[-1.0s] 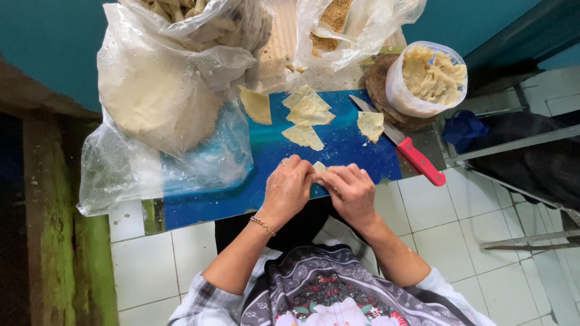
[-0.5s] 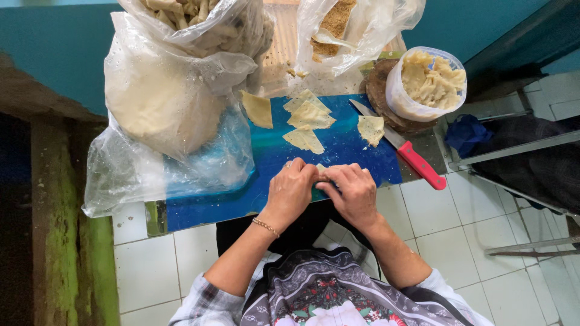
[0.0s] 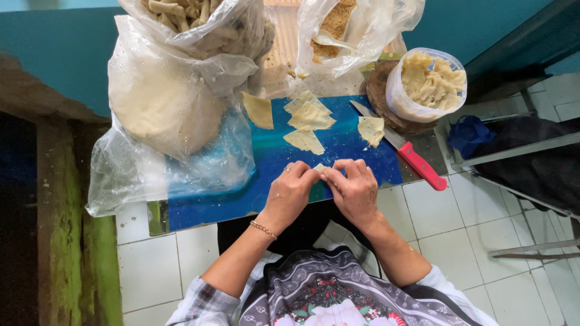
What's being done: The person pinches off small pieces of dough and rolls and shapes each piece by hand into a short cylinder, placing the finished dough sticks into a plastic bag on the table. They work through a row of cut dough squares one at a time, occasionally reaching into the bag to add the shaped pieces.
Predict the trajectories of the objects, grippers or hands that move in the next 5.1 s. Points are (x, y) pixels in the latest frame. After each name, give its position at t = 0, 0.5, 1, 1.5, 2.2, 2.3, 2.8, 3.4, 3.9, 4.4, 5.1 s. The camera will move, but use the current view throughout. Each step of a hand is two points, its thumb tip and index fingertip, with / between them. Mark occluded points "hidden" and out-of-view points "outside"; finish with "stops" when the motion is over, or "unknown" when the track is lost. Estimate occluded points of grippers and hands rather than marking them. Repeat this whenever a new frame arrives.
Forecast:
small rolled dough stick: (319, 170) (319, 165) (321, 166) (321, 168) (322, 170) (323, 169) (324, 159) hidden hidden hidden hidden
triangular dough wrapper: (304, 140) (304, 140) (304, 140) (304, 140) (304, 140) (304, 140) (304, 140) (304, 140) (306, 143) (300, 144) (318, 152)
left hand: (314, 179)/(316, 177) (319, 173)/(314, 172) (308, 174)/(316, 166) (315, 173)/(313, 170) (315, 173)/(313, 171) (313, 172)/(315, 171) (319, 161)/(316, 158) (196, 47)/(192, 27) (291, 159)/(290, 157) (287, 158)/(285, 147) (330, 185)/(330, 160)
right hand: (323, 177)/(326, 169) (324, 172)/(326, 168) (339, 159)/(337, 155) (424, 113)/(436, 109) (346, 165)/(321, 162) (343, 166)/(331, 157) (344, 141)/(340, 130) (340, 36)/(338, 33) (338, 41)/(334, 41) (331, 39)/(337, 40) (339, 40)/(343, 47)

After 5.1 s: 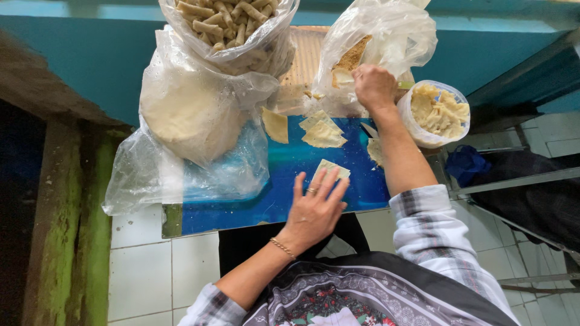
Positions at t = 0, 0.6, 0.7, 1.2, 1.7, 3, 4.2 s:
white plastic spoon: (346, 78) (342, 131) (349, 111) (337, 76) (345, 137) hidden (345, 70)
left hand: (341, 205)/(343, 181) (308, 203)/(307, 189) (307, 203)/(307, 189) (309, 203)/(304, 187) (308, 205)/(304, 192) (312, 185)/(306, 181) (315, 181)/(309, 179)
right hand: (354, 71)/(357, 78) (356, 128)/(353, 137) (365, 108)/(363, 120) (344, 69)/(347, 75) (359, 135)/(357, 135) (349, 50)/(363, 32) (333, 179)/(340, 174)

